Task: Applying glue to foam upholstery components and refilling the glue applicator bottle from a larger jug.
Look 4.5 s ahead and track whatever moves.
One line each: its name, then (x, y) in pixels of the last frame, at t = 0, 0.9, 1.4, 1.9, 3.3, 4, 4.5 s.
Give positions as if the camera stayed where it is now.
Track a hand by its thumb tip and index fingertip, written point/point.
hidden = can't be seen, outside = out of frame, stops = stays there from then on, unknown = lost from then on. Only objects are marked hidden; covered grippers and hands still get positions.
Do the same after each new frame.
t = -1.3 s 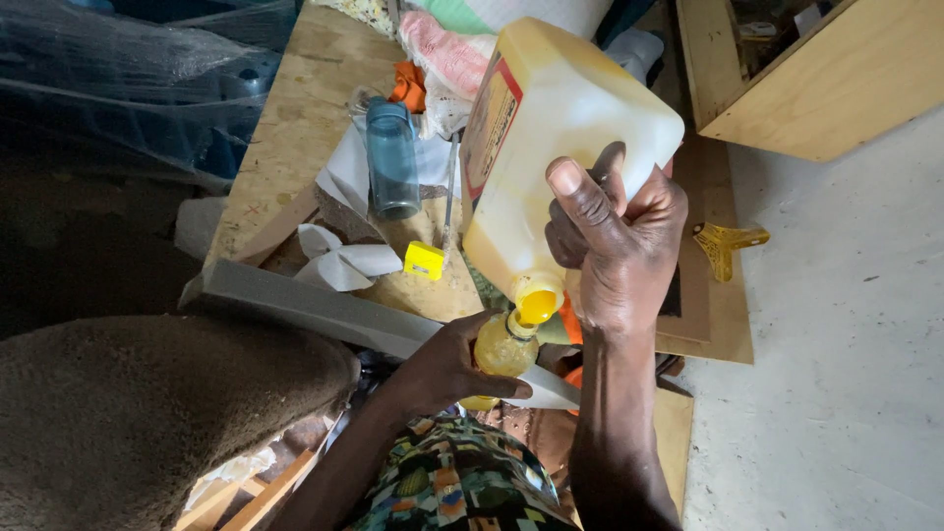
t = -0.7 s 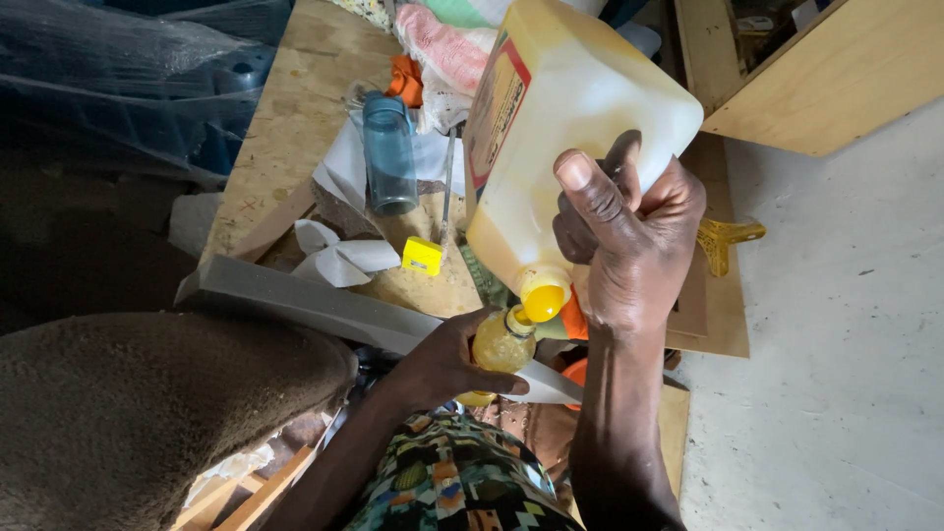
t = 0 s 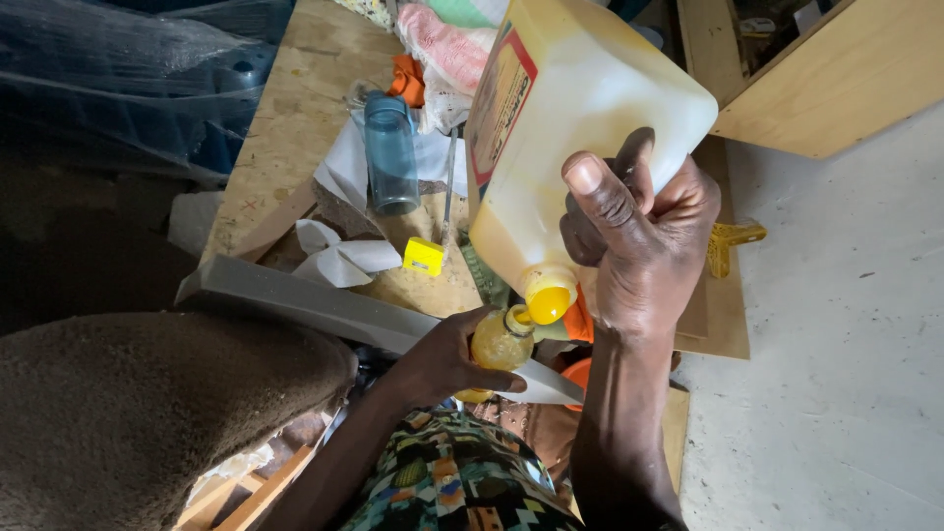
large plastic glue jug with red label: (575, 133) (568, 128) (568, 128) (565, 126) (565, 129) (564, 113) (564, 102)
small clear glue applicator bottle: (499, 345) (495, 343) (493, 342) (491, 342) (491, 344) (490, 334) (490, 328)
left hand: (523, 390)/(526, 337) (519, 387)/(520, 334) (517, 386)/(520, 331) (515, 385)/(518, 333) (514, 388)/(518, 333) (512, 379)/(517, 323) (512, 370)/(518, 318)
right hand: (571, 163)/(650, 224) (566, 156)/(645, 220) (563, 159)/(646, 220) (562, 156)/(644, 218) (561, 165)/(644, 220) (568, 145)/(642, 205) (578, 128)/(641, 194)

